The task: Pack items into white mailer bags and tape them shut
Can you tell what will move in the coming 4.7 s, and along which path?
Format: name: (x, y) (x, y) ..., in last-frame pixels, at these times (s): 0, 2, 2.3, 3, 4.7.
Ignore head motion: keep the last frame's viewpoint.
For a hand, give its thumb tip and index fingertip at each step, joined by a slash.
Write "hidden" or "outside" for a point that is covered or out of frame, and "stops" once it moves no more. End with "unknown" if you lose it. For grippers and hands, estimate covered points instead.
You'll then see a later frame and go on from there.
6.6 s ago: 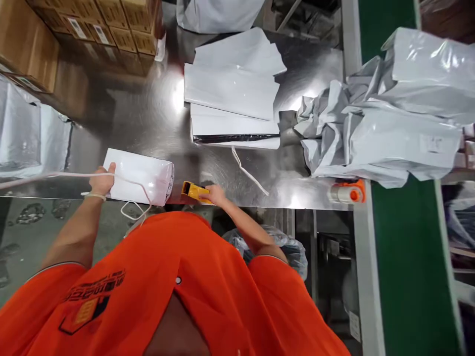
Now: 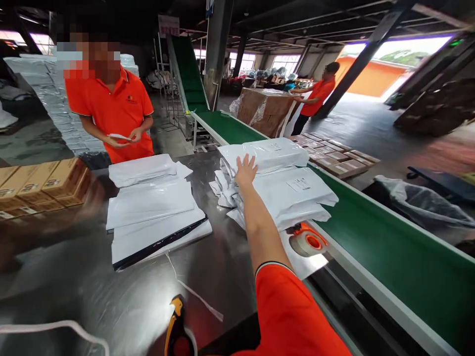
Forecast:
white mailer package: (263, 156) outside outside outside outside
right hand: (240, 174)/(239, 159) outside outside outside outside

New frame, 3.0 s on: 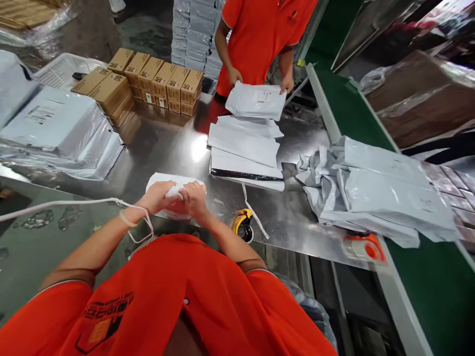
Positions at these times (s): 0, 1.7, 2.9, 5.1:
yellow tape dispenser: (243, 224) (241, 223) (194, 188) (216, 208)
left hand: (174, 197)/(172, 196) (175, 183)/(178, 178) unknown
right hand: (177, 190)/(178, 196) (231, 228)/(236, 227) (203, 198)/(203, 197) (226, 208)/(228, 212)

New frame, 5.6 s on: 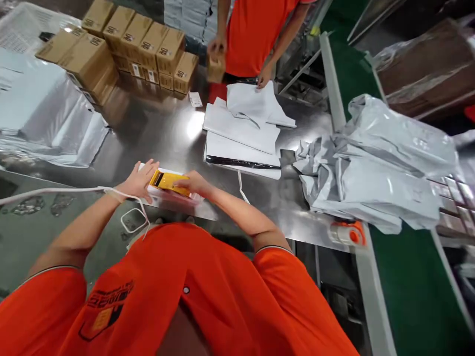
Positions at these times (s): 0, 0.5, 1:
yellow tape dispenser: (171, 183) (221, 203) hidden
white mailer package: (169, 188) (168, 184) (177, 176)
left hand: (152, 197)/(156, 163) (151, 194)/(158, 168) (194, 191)/(196, 162)
right hand: (170, 184)/(181, 188) (223, 205)/(234, 211) unknown

